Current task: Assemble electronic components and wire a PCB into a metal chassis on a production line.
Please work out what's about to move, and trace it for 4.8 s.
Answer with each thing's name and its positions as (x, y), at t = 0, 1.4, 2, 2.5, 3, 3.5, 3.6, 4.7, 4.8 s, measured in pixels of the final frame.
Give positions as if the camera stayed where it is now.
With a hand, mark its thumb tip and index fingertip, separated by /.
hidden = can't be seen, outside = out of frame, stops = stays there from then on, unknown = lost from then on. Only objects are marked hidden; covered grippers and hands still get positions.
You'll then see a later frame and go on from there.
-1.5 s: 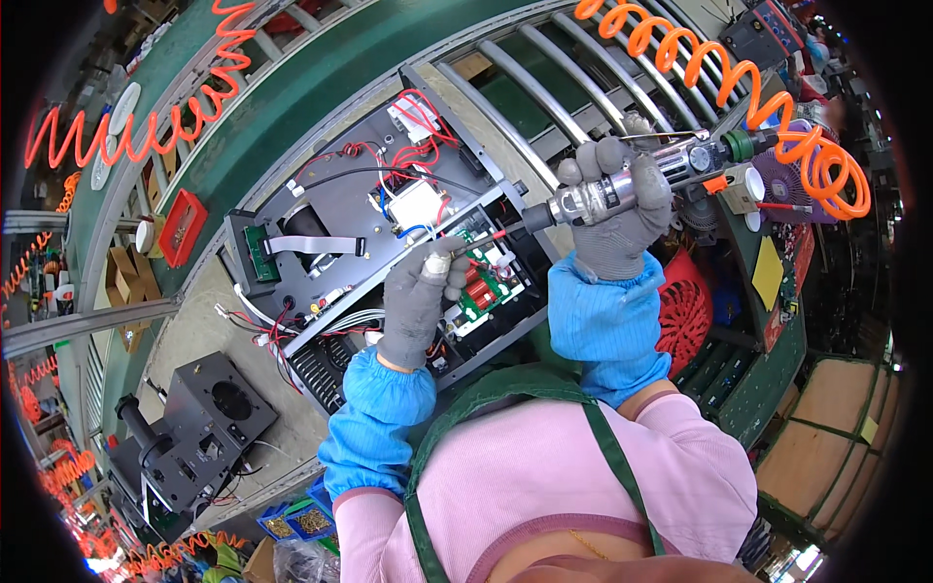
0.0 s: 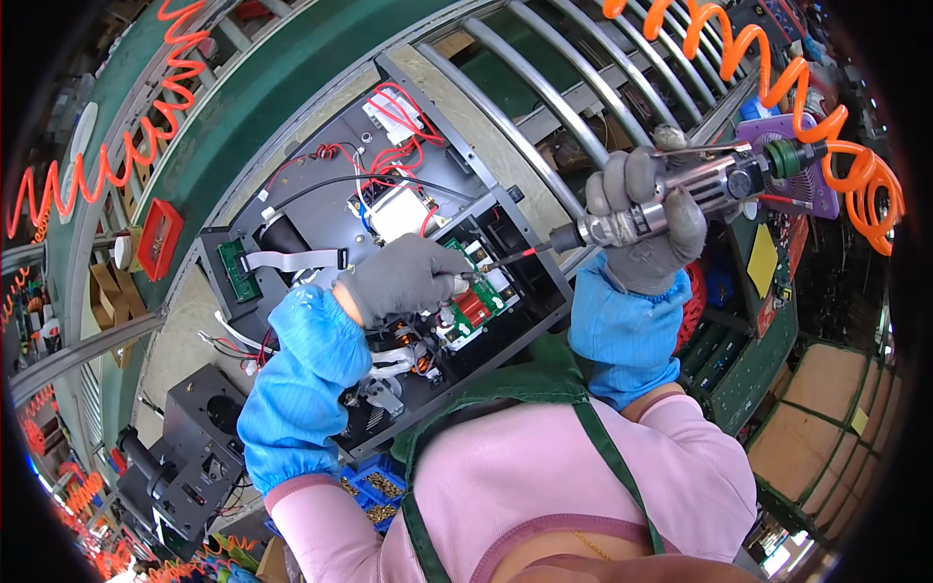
silver pneumatic screwdriver: (678, 200) (622, 278) (564, 325) (543, 332) (716, 229) (620, 259) (616, 264) hidden hidden
gray ribbon cable: (294, 261) (294, 261) (294, 261) (294, 261) (304, 262) (233, 300) stops
left hand: (456, 289)/(467, 275) (450, 277)/(452, 270) (461, 239)/(465, 234) (472, 229)/(480, 209) (291, 266)/(278, 230) (209, 344)/(205, 339) (213, 358)/(210, 350) (267, 394)/(206, 383) (353, 417)/(284, 415)
right hand: (692, 203)/(655, 153) (556, 310)/(552, 252) (483, 359)/(485, 288) (469, 374)/(467, 300) (710, 246)/(682, 207) (612, 245)/(613, 241) (619, 245)/(620, 243) (634, 321)/(632, 319) (653, 321)/(657, 316)

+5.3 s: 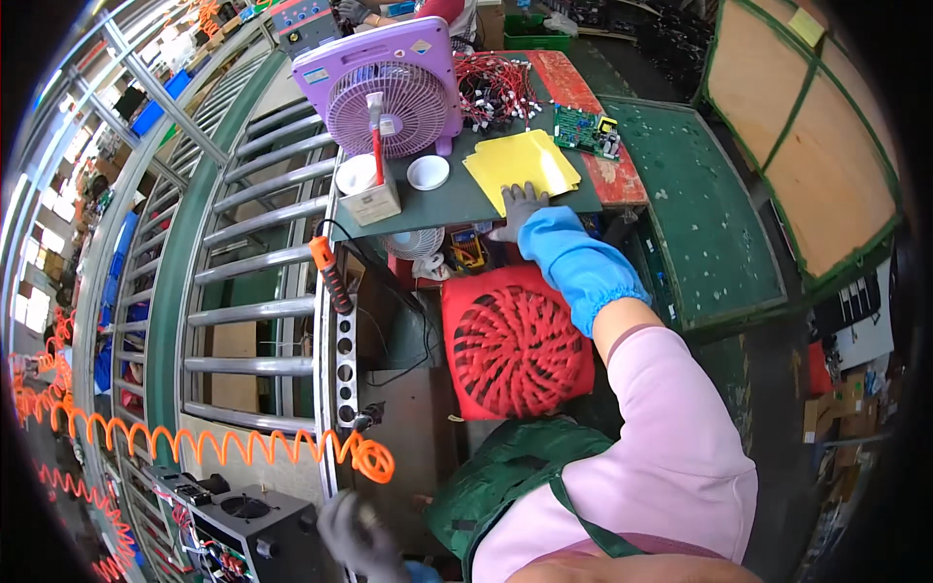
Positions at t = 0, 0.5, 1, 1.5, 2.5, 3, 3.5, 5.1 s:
yellow insulating sheet: (518, 171) (523, 202) (472, 353) (491, 335) (349, 533) outside outside outside
large green circuit board: (586, 131) (586, 131) (582, 135) (558, 160) (432, 193) outside outside outside
left hand: (376, 510)/(352, 499) (498, 308)/(510, 297) (462, 395)/(458, 387) (470, 385)/(472, 375) (369, 550)/(351, 526) outside outside outside
right hand: (502, 234)/(509, 188) (533, 250)/(526, 235) (597, 156)/(594, 149) (573, 185)/(568, 180) (478, 171)/(454, 154) (231, 582)/outside outside outside/(204, 577)

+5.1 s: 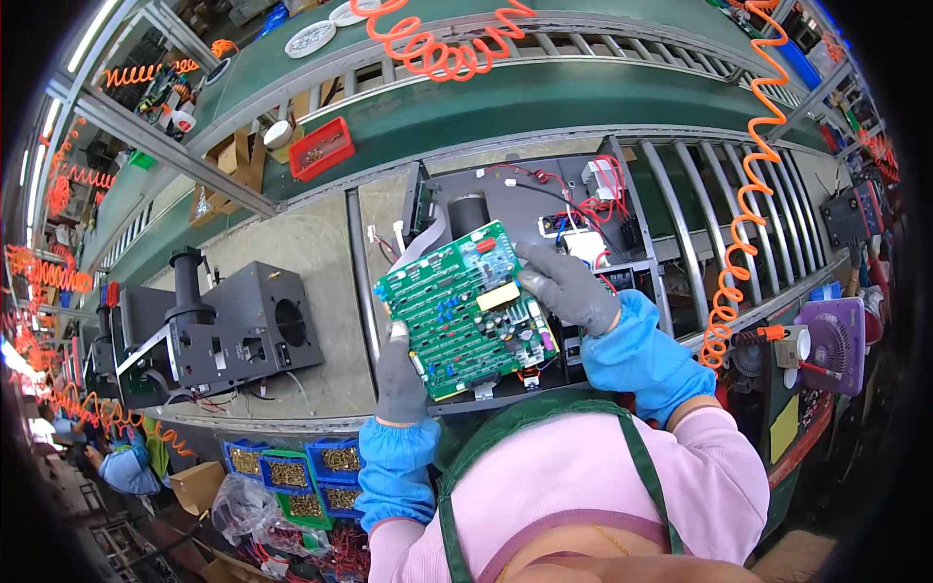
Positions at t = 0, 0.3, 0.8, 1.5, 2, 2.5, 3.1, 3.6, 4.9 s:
yellow insulating sheet: (418, 364) (436, 336) (462, 294) hidden hidden hidden hidden hidden hidden
large green circuit board: (466, 310) (469, 305) (477, 216) (488, 223) (487, 221) (489, 208) (484, 208) (482, 206) (493, 224)
black cable with white connector: (547, 192) (547, 192) (558, 179) (578, 156) (594, 137) stops
thin red wire with white connector: (525, 172) (525, 172) (541, 176) (555, 136) (541, 130) stops
left hand: (402, 322)/(421, 304) (412, 316)/(421, 300) (429, 217)/(430, 213) (450, 212)/(453, 211) (450, 210)/(454, 209) (456, 204)/(456, 198) (451, 205)/(448, 197) (452, 204)/(451, 199) (456, 218)/(457, 217)
right hand: (525, 279)/(514, 252) (519, 269)/(506, 244) (556, 186)/(558, 168) (557, 160)/(548, 147) (528, 163)/(520, 162) (537, 159)/(526, 154) (533, 168)/(523, 152) (532, 170)/(524, 155) (535, 187)/(524, 169)

